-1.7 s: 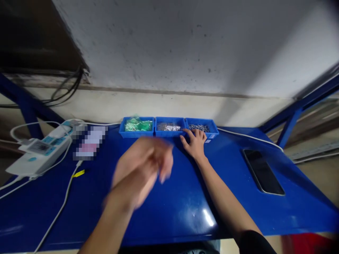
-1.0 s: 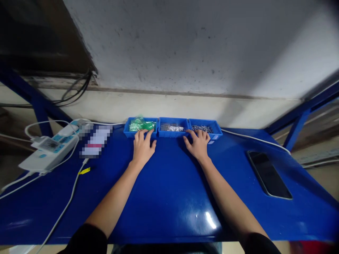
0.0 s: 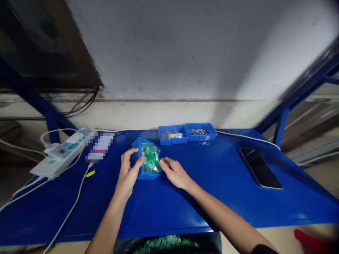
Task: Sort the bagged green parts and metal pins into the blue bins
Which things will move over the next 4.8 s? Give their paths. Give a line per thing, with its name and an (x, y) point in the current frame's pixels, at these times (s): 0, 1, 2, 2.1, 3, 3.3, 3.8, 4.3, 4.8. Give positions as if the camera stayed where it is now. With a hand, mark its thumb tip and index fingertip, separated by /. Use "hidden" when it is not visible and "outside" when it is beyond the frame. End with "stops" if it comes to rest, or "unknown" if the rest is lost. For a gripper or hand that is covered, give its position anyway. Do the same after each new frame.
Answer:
blue plastic bin: (146, 149) (154, 144) (130, 138) stops
blue plastic bin: (173, 135) (173, 135) (173, 135) (173, 135) (170, 135) (168, 136) (166, 151) (161, 157) (158, 143)
pile of green parts bags: (150, 159) (185, 176) (177, 177) (176, 176) (165, 163) (170, 159) stops
bunch of clear bags of metal parts: (172, 135) (172, 135) (172, 135) (172, 135) (168, 135) (166, 133) (163, 145) (156, 161) (156, 161)
right hand: (158, 164)/(158, 163) (156, 173)/(162, 164) (156, 185)/(154, 166) (157, 182)/(155, 165) (175, 129)/(174, 127) (179, 127)/(176, 127) (182, 146)/(176, 142) (175, 163)/(170, 160) (174, 149)/(166, 146)

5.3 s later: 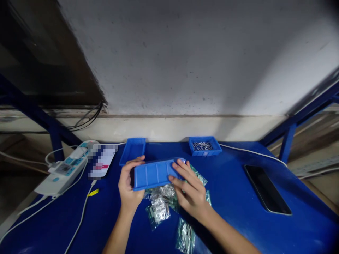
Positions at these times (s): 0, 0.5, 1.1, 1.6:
blue plastic bin: (158, 174) (161, 162) (166, 147) (170, 146)
left hand: (149, 177)/(142, 165) (149, 155)/(146, 146) (152, 150)/(147, 141) (130, 165)/(141, 155)
right hand: (179, 183)/(169, 179) (179, 163)/(181, 152) (177, 157)/(176, 148) (179, 152)/(179, 151)

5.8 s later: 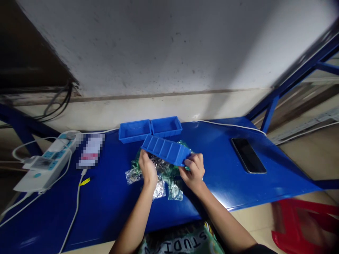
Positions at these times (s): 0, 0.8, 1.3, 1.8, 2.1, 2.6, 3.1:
blue plastic bin: (166, 150) (200, 129) (193, 124) stops
left hand: (145, 151)/(151, 145) (157, 200)/(146, 179) (153, 193)/(143, 175) (155, 194)/(148, 175) (156, 193)/(147, 174) (157, 193)/(148, 176) (151, 193)/(150, 184)
right hand: (181, 162)/(182, 166) (211, 129)/(213, 129) (204, 120)/(205, 122) (200, 120)/(206, 120) (208, 140)/(209, 140) (171, 202)/(167, 186) (177, 196)/(173, 181)

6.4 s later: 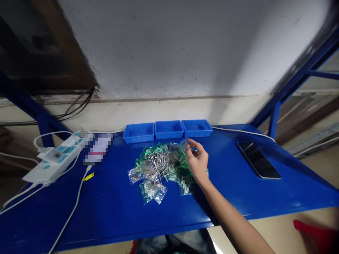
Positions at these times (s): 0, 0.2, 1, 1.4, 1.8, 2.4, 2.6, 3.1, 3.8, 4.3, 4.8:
small clear bag of metal parts: (184, 145) (182, 143) (170, 155) (169, 155) (168, 154) (167, 156) (167, 157) (170, 154) (134, 123) (144, 132) (145, 129)
right hand: (187, 147)/(187, 141) (188, 147)/(186, 141) (173, 153)/(169, 152) (172, 156)/(168, 153) (171, 157)/(167, 157) (176, 158)/(167, 151) (173, 162)/(165, 154) (173, 156)/(167, 153) (177, 154)/(172, 152) (173, 155)/(169, 156) (174, 154)/(171, 156)

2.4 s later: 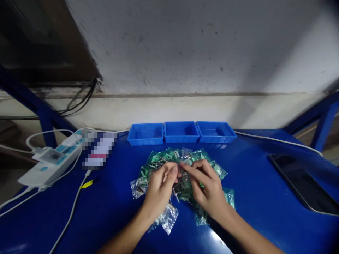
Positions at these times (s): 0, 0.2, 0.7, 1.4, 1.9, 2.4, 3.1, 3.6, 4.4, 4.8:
small clear bag of metal parts: (180, 169) (179, 170) (183, 166) (141, 123) (152, 133) (152, 130) (148, 123) (176, 133) stops
left hand: (178, 169)/(183, 171) (175, 166)/(177, 167) (181, 175)/(186, 175) (138, 132)/(137, 125) (152, 159)/(151, 156) (154, 131)/(148, 130) (152, 128)/(147, 126) (171, 138)/(172, 133) (162, 157)/(163, 155) (156, 155)/(158, 151)
right hand: (192, 175)/(181, 165) (188, 179)/(179, 169) (188, 172)/(180, 166) (194, 170)/(187, 167) (188, 170)/(183, 170) (189, 168)/(185, 170) (192, 164)/(187, 166) (193, 163)/(188, 165) (187, 169)/(183, 172) (187, 170)/(183, 173)

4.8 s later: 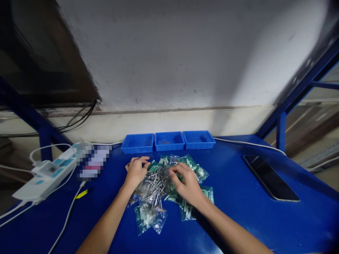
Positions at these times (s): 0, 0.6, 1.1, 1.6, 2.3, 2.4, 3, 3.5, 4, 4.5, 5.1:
small green parts bag: (152, 166) (161, 157) (165, 171) (171, 161) (131, 135) (130, 130) (139, 146) stops
small green parts bag: hidden hidden hidden hidden (142, 173) (142, 173) (143, 169) (163, 167) (163, 170) (167, 168) (128, 139)
left hand: (148, 163)/(150, 159) (154, 164)/(156, 164) (159, 165)/(164, 172) (170, 177)/(175, 169) (132, 142)/(129, 136) (132, 140)/(130, 133) (142, 165)/(139, 163) (154, 173)/(157, 176) (156, 168)/(162, 169) (162, 179)/(168, 180) (129, 146)/(126, 139)
right hand: (172, 172)/(169, 176) (173, 168)/(169, 175) (175, 178)/(169, 174) (177, 164)/(176, 174) (174, 176)/(166, 166) (174, 175)/(168, 165) (172, 173)/(168, 171) (169, 171)/(168, 177) (173, 182)/(167, 181) (171, 172)/(169, 175) (171, 181)/(165, 171)

